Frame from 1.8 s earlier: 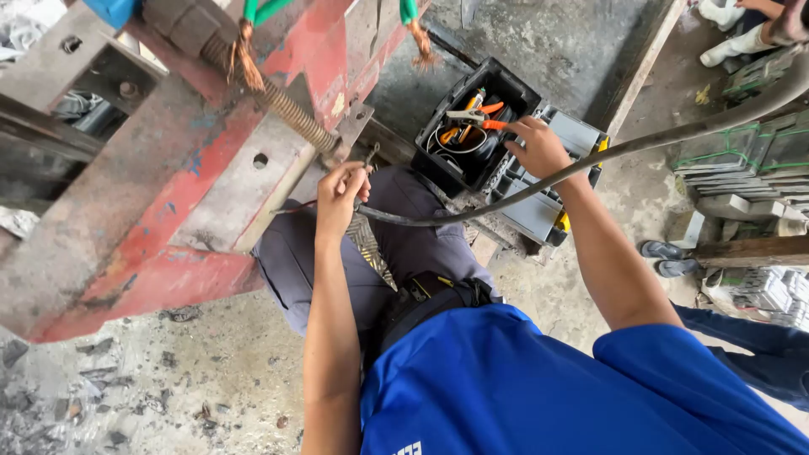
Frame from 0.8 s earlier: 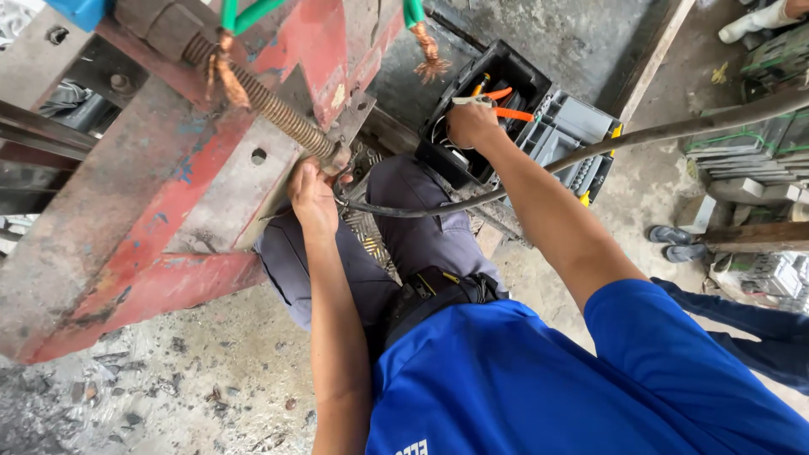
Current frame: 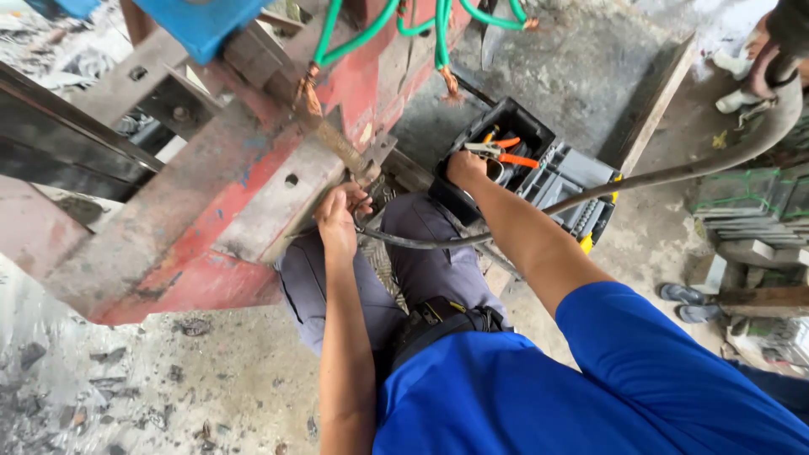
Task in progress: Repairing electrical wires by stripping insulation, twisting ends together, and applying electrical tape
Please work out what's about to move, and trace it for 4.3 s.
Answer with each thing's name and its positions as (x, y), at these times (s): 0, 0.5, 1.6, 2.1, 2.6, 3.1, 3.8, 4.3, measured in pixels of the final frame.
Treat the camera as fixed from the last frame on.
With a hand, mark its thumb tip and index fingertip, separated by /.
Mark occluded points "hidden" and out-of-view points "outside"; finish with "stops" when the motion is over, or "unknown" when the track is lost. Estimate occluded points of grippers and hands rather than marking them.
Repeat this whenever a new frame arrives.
thick black three-core cable: (575, 200) (575, 199) (587, 183) (563, 193) (556, 197) (551, 189) (546, 188) (562, 194)
black and yellow pliers: hidden hidden (503, 151) (507, 168) (453, 217) (441, 204) (439, 193) (430, 170)
orange-handled wire stripper: (498, 152) (534, 160) (498, 147) stops
left hand: (340, 190)/(357, 185) (347, 190)/(359, 187) (447, 168)/(451, 154) (359, 191)/(356, 186) (399, 201)/(405, 186) (406, 204)/(416, 188) (397, 200)/(415, 178) (401, 169)/(411, 158)
right hand: (455, 162)/(459, 164) (482, 141)/(497, 151) (527, 134)/(490, 154) (493, 190)/(495, 202) (442, 250)/(435, 235) (437, 243)/(427, 224) (423, 225)/(431, 205) (416, 191)/(424, 199)

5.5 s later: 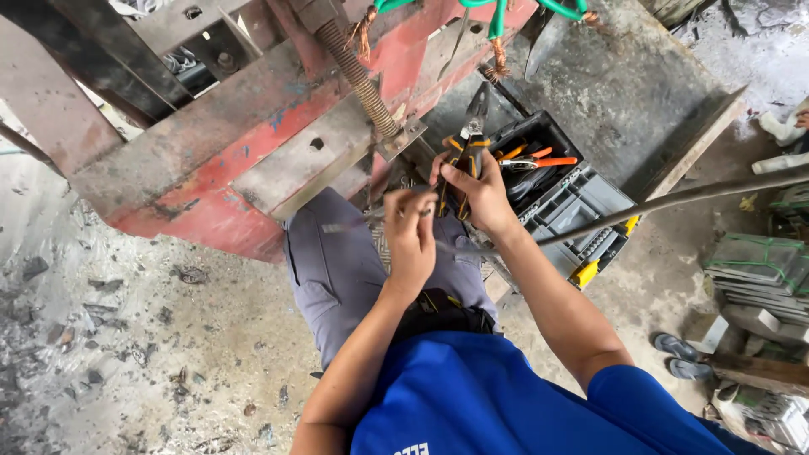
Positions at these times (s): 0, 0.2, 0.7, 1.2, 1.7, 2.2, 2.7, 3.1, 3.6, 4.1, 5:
thick black three-core cable: (588, 229) (587, 218) (574, 237) (550, 202) (561, 226) (565, 221) (591, 248) (579, 242) (557, 226) (570, 259) (561, 266)
black and yellow pliers: (469, 142) (476, 150) (467, 217) (453, 214) (455, 206) (452, 192) (465, 154) (468, 148) (481, 155) (463, 178) (445, 182)
left hand: (425, 204)/(435, 196) (421, 190)/(422, 178) (418, 191)/(415, 186) (417, 200)/(418, 190) (428, 202)/(427, 198) (435, 181)/(435, 181) (442, 158)/(439, 156) (420, 180)/(414, 161) (430, 188)/(428, 178) (390, 193)/(402, 187) (409, 185)/(418, 168)
right hand: (442, 166)/(442, 143) (438, 172)/(444, 138) (455, 251)/(453, 214) (452, 249)/(451, 193) (448, 233)/(448, 181) (436, 213)/(436, 214) (446, 167)/(449, 171) (453, 171)/(449, 167) (447, 171)/(450, 158) (438, 189)/(437, 183) (443, 210)/(437, 185)

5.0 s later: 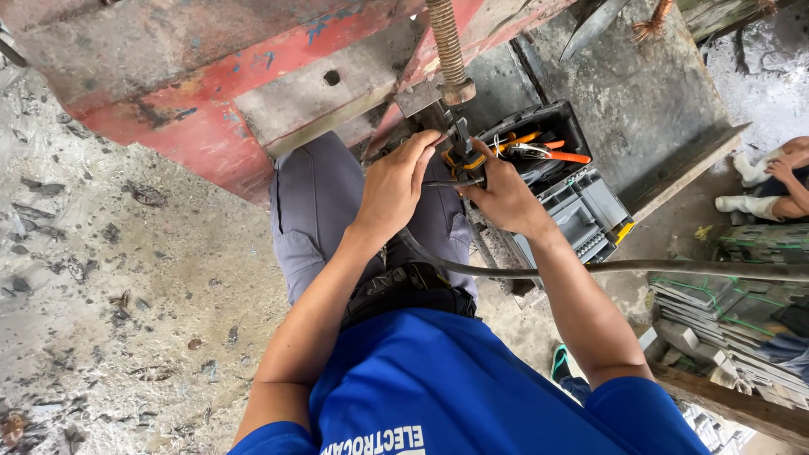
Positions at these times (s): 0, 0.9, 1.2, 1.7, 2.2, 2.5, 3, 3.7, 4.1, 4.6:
thick black three-core cable: (569, 269) (563, 275) (561, 280) (544, 243) (518, 231) (587, 253) (594, 255) (620, 254) (572, 255) (600, 228)
black and yellow pliers: (464, 154) (465, 154) (467, 133) (526, 106) (576, 195) (609, 285) (575, 210) (602, 226) (634, 244) (634, 244)
left hand: (430, 149)/(443, 133) (439, 143)/(450, 143) (453, 121)/(457, 121) (367, 115)/(378, 113) (369, 128)/(380, 113) (369, 111)/(384, 100) (385, 112)/(396, 105) (435, 139)/(454, 137) (357, 118)/(384, 107) (412, 183)/(380, 151)
right hand: (456, 184)/(454, 156) (429, 171)/(443, 164) (444, 143)/(448, 158) (506, 118)/(497, 113) (535, 211)/(525, 227) (579, 312)/(588, 285) (561, 231)/(574, 200) (530, 194)/(530, 178) (521, 143)/(516, 162) (532, 148)/(522, 166)

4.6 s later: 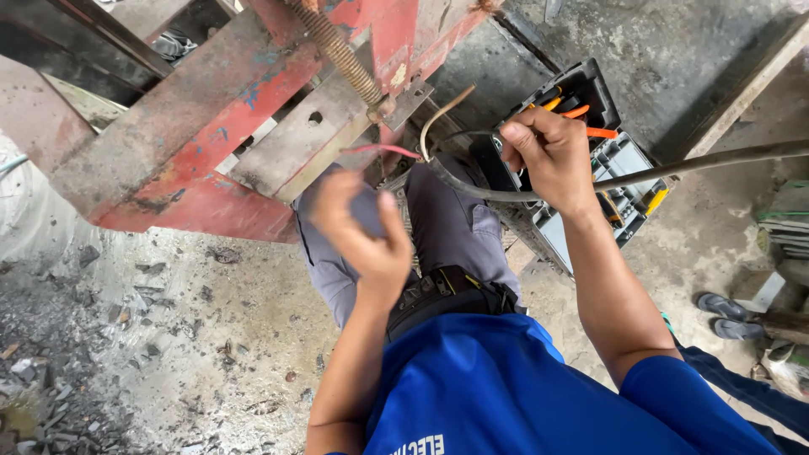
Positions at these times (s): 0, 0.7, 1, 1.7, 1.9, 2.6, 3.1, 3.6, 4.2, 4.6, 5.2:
thick black three-core cable: (600, 185) (595, 208) (607, 164) (583, 244) (597, 231) (600, 177) (621, 202) (617, 184) (605, 191) (613, 220) (588, 180)
orange-handled wire stripper: (587, 126) (587, 126) (587, 126) (587, 126) (587, 126) (562, 123) (603, 81) (509, 197) (456, 200) (458, 204) (453, 198)
left hand: (385, 196)/(347, 176) (402, 171)/(415, 172) (391, 179)/(373, 161) (445, 157)/(452, 146) (453, 161)/(458, 148) (446, 155)/(454, 148) (455, 163)/(456, 177) (412, 148)/(428, 141) (430, 167)/(447, 154) (424, 167)/(440, 157) (419, 171)/(431, 172)
right hand: (504, 126)/(502, 145) (563, 74)/(550, 108) (507, 119)/(511, 137) (498, 168)/(494, 126) (477, 160)/(479, 143) (585, 135)/(581, 112) (610, 91)/(616, 88) (492, 222)/(460, 196) (443, 236)/(426, 187) (438, 236)/(422, 193) (440, 237)/(441, 198)

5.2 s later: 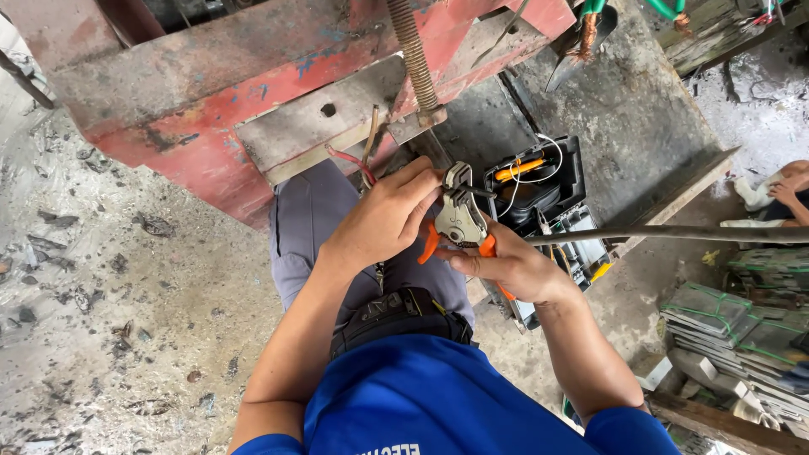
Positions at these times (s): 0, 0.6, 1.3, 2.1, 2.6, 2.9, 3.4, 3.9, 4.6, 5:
thick black three-core cable: (588, 235) (584, 251) (577, 242) (578, 241) (567, 235) (564, 218) (562, 220) (554, 206) (557, 214) (562, 231)
orange-handled wire stripper: (460, 221) (462, 221) (463, 232) (465, 232) (466, 250) (471, 252) (468, 244) (470, 251) (456, 232) (454, 225)
left hand: (437, 187)/(444, 191) (437, 193)/(443, 193) (438, 196)/(444, 201) (437, 195)/(444, 194) (441, 213)/(455, 206) (437, 210)/(451, 205) (438, 204)/(451, 198) (422, 216)/(442, 201) (420, 200)/(435, 188) (425, 188)/(436, 183)
right hand: (440, 255)/(441, 219) (435, 247)/(426, 232) (441, 258)/(425, 243) (449, 257)/(427, 239) (450, 282)/(421, 255) (453, 292)/(426, 257) (458, 277)/(442, 244) (460, 287)/(435, 271) (456, 238)/(431, 244) (458, 237)/(432, 253)

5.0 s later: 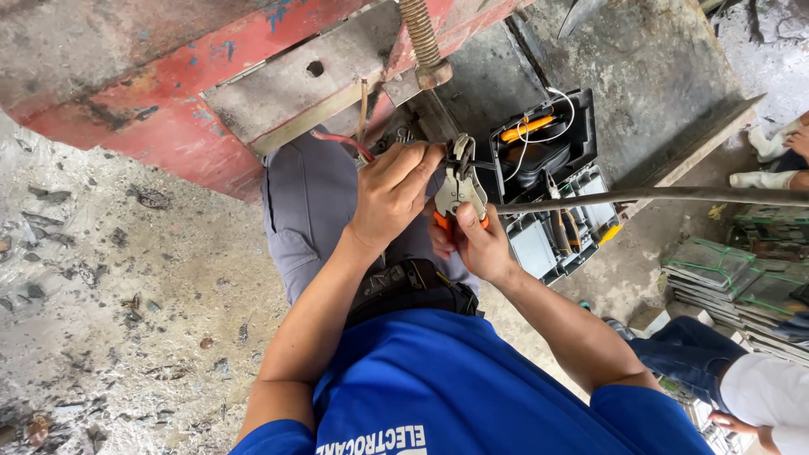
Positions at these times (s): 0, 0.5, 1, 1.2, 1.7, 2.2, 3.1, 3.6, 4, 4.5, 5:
thick black three-core cable: (582, 200) (583, 201) (590, 255) (582, 244) (581, 203) (584, 231) (585, 235) (594, 221) (625, 206) (593, 240) (619, 206)
orange-handled wire stripper: (460, 193) (459, 191) (466, 195) (467, 194) (469, 192) (460, 191) (445, 188) (459, 197) (578, 141) (527, 145) (513, 145)
left hand: (428, 156)/(440, 150) (432, 158)/(445, 160) (436, 166)/(430, 180) (436, 165)/(435, 177) (439, 162)/(432, 172) (435, 158)/(437, 166) (429, 160)/(429, 168) (424, 168)/(433, 163) (423, 140)/(444, 128) (430, 162)/(446, 156) (445, 168)/(462, 159)
right hand: (465, 206)/(437, 225) (449, 218)/(437, 193) (454, 213)/(438, 192) (454, 219)/(441, 203) (451, 228)/(439, 201) (473, 194)/(439, 208) (418, 197)/(421, 205) (446, 209)/(425, 198) (578, 115)/(579, 125) (536, 129)/(525, 130) (523, 123)/(526, 133)

